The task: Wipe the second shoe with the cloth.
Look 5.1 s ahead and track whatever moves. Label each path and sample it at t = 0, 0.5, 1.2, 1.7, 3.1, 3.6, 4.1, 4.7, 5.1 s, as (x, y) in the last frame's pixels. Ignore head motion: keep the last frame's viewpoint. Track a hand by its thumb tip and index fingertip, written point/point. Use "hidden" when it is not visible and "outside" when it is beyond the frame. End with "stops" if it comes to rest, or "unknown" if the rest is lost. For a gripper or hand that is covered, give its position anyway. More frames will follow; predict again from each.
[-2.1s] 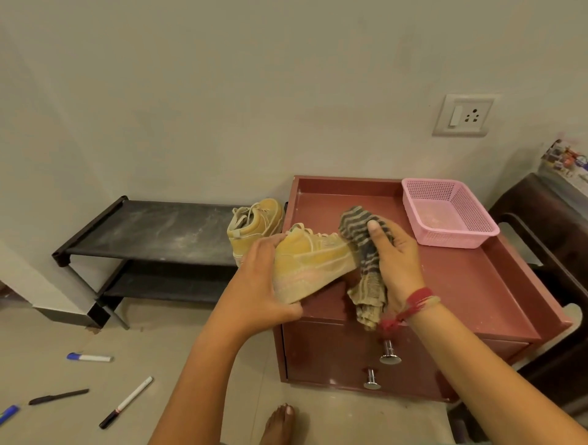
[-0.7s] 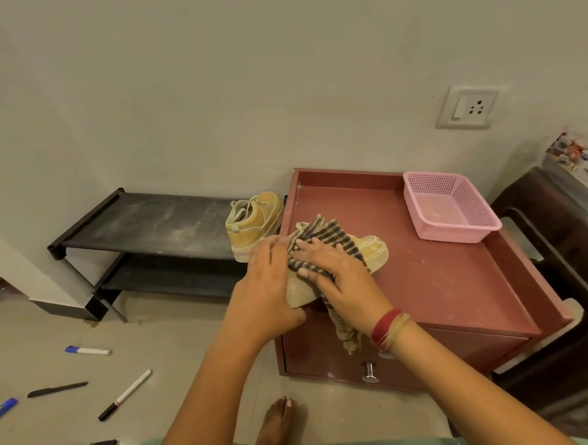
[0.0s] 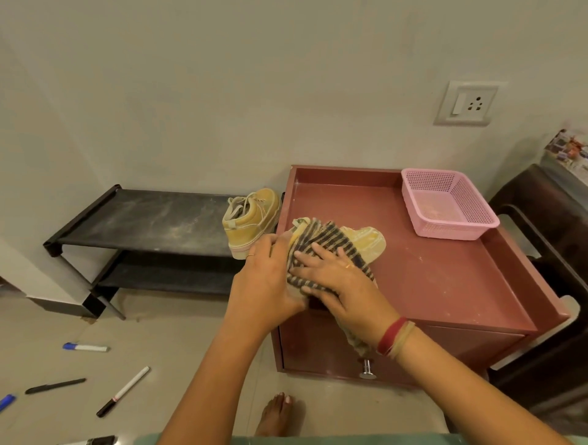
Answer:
yellow sneaker: (320, 254) (317, 256) (322, 252) (324, 253) (323, 256) (326, 257) (328, 256) (332, 261) (338, 260)
striped cloth: (329, 261) (358, 260) (371, 256) (377, 254) (353, 265) (350, 274) (341, 264) (408, 243) (388, 277)
left hand: (311, 295)/(295, 232) (310, 296)/(295, 232) (319, 289)/(290, 228) (319, 290)/(296, 228) (316, 296)/(298, 219) (313, 300)/(305, 209) (315, 296)/(297, 207) (312, 301)/(307, 228) (313, 303)/(312, 234)
right hand: (307, 280)/(289, 265) (333, 271)/(320, 254) (345, 262)/(333, 249) (344, 245)/(332, 234) (333, 222)/(325, 207) (327, 235)/(325, 220) (315, 257)/(306, 231) (418, 211)/(412, 208) (377, 259)/(368, 233)

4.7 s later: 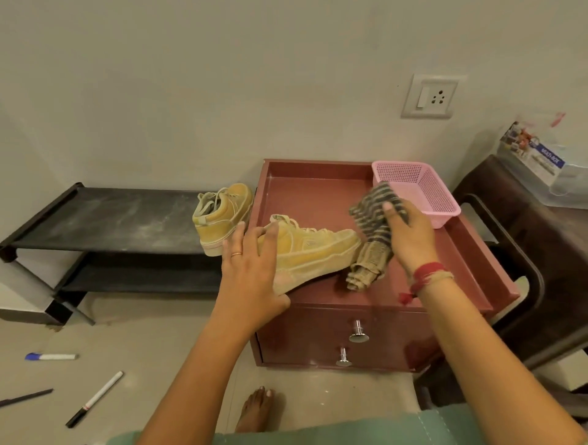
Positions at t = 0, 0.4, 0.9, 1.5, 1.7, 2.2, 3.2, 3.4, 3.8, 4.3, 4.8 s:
striped cloth: (375, 233) (356, 267) (363, 265) (375, 283) (366, 280) (368, 284) (366, 282) (355, 281) (327, 269) (339, 273) (336, 280)
left hand: (282, 294)/(276, 221) (284, 297)/(281, 228) (282, 295)/(284, 224) (278, 296)/(286, 226) (277, 285)/(288, 223) (273, 286)/(288, 226) (292, 281)/(283, 272) (273, 277)/(265, 273) (285, 279)/(276, 275) stops
right hand: (383, 202)/(378, 199) (346, 250)/(337, 225) (344, 256)/(336, 234) (356, 247)/(349, 233) (347, 264)/(341, 242) (349, 266)/(343, 245) (339, 258)/(336, 240) (338, 267)/(332, 254) (315, 258)/(314, 231) (315, 270)/(310, 243) (331, 254)/(328, 240)

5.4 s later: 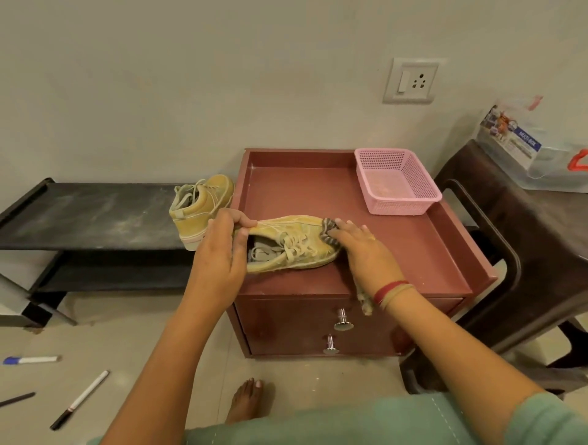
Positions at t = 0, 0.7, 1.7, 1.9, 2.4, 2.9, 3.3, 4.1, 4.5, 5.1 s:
yellow sneaker: (278, 243) (278, 254) (272, 242) (273, 236) (267, 231) (268, 217) (275, 220) (272, 220) (274, 233) (276, 232)
striped cloth: (347, 257) (364, 271) (339, 267) (337, 257) (333, 259) (292, 223) (296, 226) (311, 235) (296, 246) (287, 246)
left hand: (245, 228)/(252, 225) (245, 231)/(247, 224) (253, 241)/(227, 217) (262, 248)/(231, 214) (269, 244)/(228, 203) (294, 232)/(247, 180) (313, 233)/(266, 195) (303, 241)/(253, 202) (288, 245)/(247, 210) (276, 261)/(250, 214)
right hand: (356, 248)/(331, 227) (336, 257)/(318, 235) (325, 231)/(328, 212) (314, 238)/(315, 215) (313, 242)/(307, 232) (259, 248)/(242, 221) (284, 220)/(270, 200) (293, 224)/(281, 201) (280, 241)/(275, 212) (265, 256)/(255, 232)

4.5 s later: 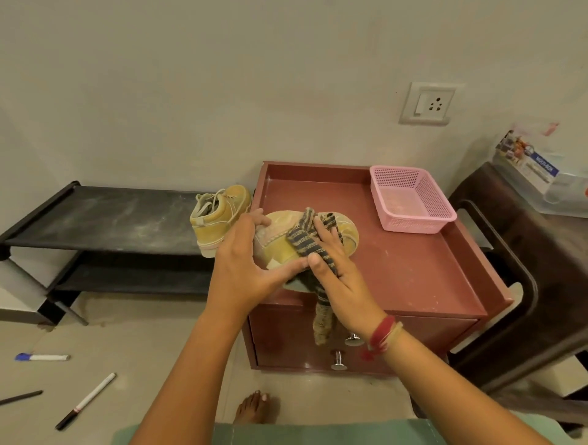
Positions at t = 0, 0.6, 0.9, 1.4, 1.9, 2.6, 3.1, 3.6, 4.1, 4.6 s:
striped cloth: (319, 258) (308, 258) (299, 263) (312, 256) (324, 268) (303, 262) (309, 259) (337, 266) (324, 265) (323, 267)
left hand: (310, 257)/(270, 221) (295, 271)/(272, 225) (292, 273)/(269, 231) (290, 274)/(265, 230) (283, 273)/(256, 231) (290, 273)/(272, 236) (295, 271)/(273, 231) (297, 269)/(272, 225) (286, 258)/(273, 220) (288, 257)/(273, 221)
right hand: (302, 252)/(301, 224) (287, 266)/(278, 243) (277, 280)/(268, 258) (288, 258)/(280, 232) (307, 241)/(307, 218) (279, 267)/(265, 249) (285, 257)/(274, 236) (340, 223)/(328, 219) (304, 257)/(299, 230) (310, 251)/(308, 224)

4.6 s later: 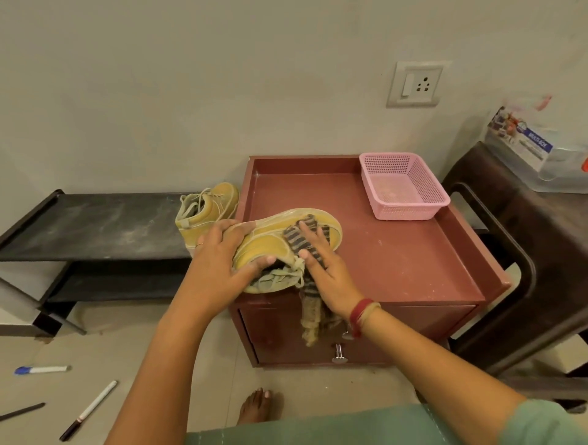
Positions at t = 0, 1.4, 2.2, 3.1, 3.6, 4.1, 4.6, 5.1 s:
striped cloth: (311, 264) (309, 268) (319, 267) (322, 262) (328, 265) (313, 271) (345, 267) (318, 268)
left hand: (272, 257)/(257, 219) (267, 254)/(255, 219) (270, 257)/(254, 218) (275, 263)/(256, 223) (273, 259)/(256, 221) (271, 257)/(254, 220) (268, 246)/(253, 217) (266, 249)/(254, 220)
right hand: (297, 249)/(293, 220) (292, 262)/(283, 232) (298, 250)/(298, 224) (292, 234)/(285, 213) (314, 225)/(317, 205) (296, 256)/(289, 227) (366, 220)/(350, 217) (295, 244)/(293, 221)

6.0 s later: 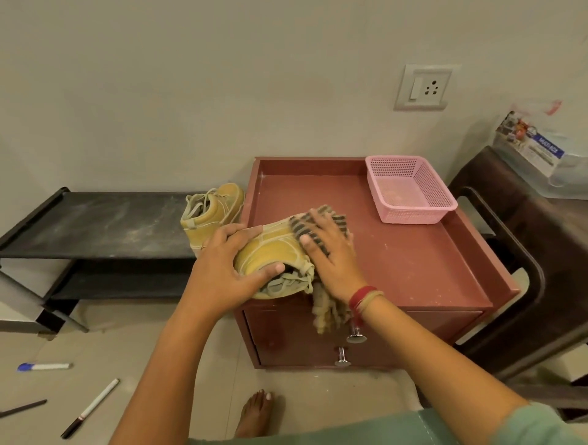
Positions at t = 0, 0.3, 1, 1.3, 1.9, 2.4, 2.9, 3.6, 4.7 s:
yellow sneaker: (280, 254) (284, 254) (288, 251) (284, 253) (283, 252) (305, 227) (313, 230) (288, 237) (282, 241)
striped cloth: (324, 259) (319, 259) (344, 263) (322, 254) (364, 249) (344, 232) (347, 225) (307, 217) (295, 220)
left hand: (281, 266)/(264, 224) (283, 267)/(265, 224) (282, 270)/(265, 224) (283, 272)/(265, 225) (280, 288)/(224, 220) (338, 258)/(284, 189) (344, 258)/(289, 187) (312, 254)/(264, 188) (310, 259)/(265, 199)
right hand: (304, 232)/(299, 211) (295, 237)/(290, 215) (324, 239)/(336, 214) (297, 239)/(296, 207) (372, 213)/(365, 209) (337, 207)/(333, 165) (333, 205)/(314, 176) (282, 229)/(259, 206) (273, 225)/(257, 199)

